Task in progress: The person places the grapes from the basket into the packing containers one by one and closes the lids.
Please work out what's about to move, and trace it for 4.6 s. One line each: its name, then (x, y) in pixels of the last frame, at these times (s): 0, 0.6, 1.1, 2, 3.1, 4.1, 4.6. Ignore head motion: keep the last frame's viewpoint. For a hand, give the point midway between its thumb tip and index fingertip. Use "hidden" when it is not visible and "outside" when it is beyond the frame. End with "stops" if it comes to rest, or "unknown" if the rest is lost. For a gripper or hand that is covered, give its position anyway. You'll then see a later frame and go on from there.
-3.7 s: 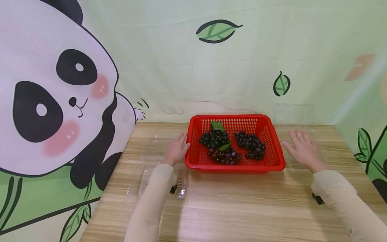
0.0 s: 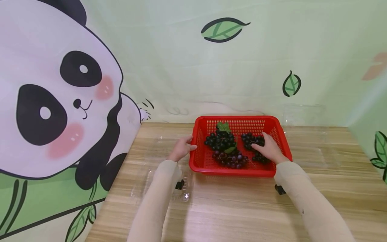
dark purple grape bunch: (255, 145) (255, 144) (255, 145) (255, 145) (253, 147) (251, 150) (249, 151)
right hand: (251, 137) (251, 137) (251, 139) (249, 140) (246, 142) (244, 145) (242, 148)

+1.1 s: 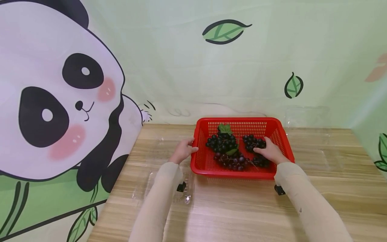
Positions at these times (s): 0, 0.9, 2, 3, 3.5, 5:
dark purple grape bunch: (257, 147) (257, 147) (255, 149) (252, 152) (251, 152) (249, 154)
right hand: (252, 141) (250, 141) (248, 143) (245, 147) (244, 150) (241, 150)

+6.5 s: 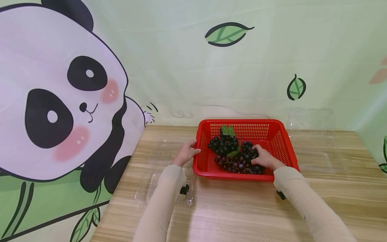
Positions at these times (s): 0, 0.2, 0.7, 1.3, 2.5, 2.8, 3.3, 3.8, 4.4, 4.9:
dark purple grape bunch: (250, 155) (250, 155) (250, 155) (251, 153) (253, 145) (254, 142) (260, 135) (267, 130) (283, 125) (297, 125)
right hand: (244, 152) (244, 151) (244, 149) (243, 148) (246, 140) (247, 137) (253, 130) (261, 125) (275, 120) (288, 120)

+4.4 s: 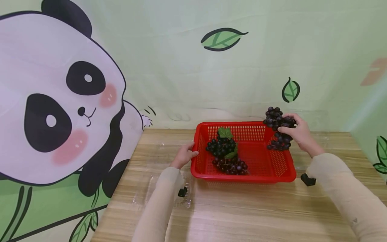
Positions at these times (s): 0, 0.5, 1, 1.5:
dark purple grape bunch: (279, 126) (292, 126) (304, 130) (309, 136)
right hand: (271, 122) (283, 122) (293, 124) (298, 131)

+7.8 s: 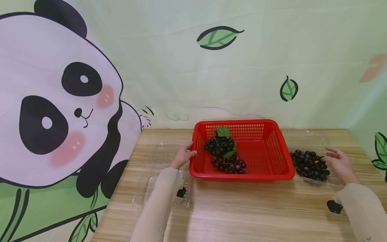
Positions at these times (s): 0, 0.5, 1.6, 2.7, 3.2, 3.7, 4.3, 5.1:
dark purple grape bunch: (310, 165) (310, 165) (310, 165) (314, 173) (316, 176) (317, 180) (319, 183) (318, 184)
clear plastic clamshell container: (310, 158) (311, 158) (311, 159) (313, 166) (314, 169) (316, 172) (316, 175) (316, 175)
left hand: (193, 144) (194, 144) (193, 144) (193, 144) (193, 144) (197, 139) (224, 142) (260, 174)
right hand: (311, 147) (319, 150) (322, 161) (325, 166) (327, 168) (329, 171) (330, 174) (330, 177)

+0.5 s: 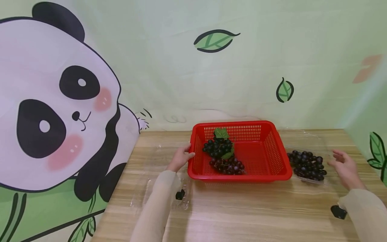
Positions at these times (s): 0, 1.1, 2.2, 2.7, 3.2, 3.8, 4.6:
dark purple grape bunch: (307, 165) (307, 165) (311, 173) (313, 176) (315, 180) (316, 183) (315, 184)
clear plastic clamshell container: (308, 158) (308, 159) (310, 166) (312, 169) (313, 172) (313, 175) (314, 175)
left hand: (192, 146) (191, 146) (192, 146) (192, 145) (195, 140) (221, 143) (258, 174)
right hand: (316, 150) (319, 161) (321, 166) (324, 168) (326, 171) (327, 174) (327, 177)

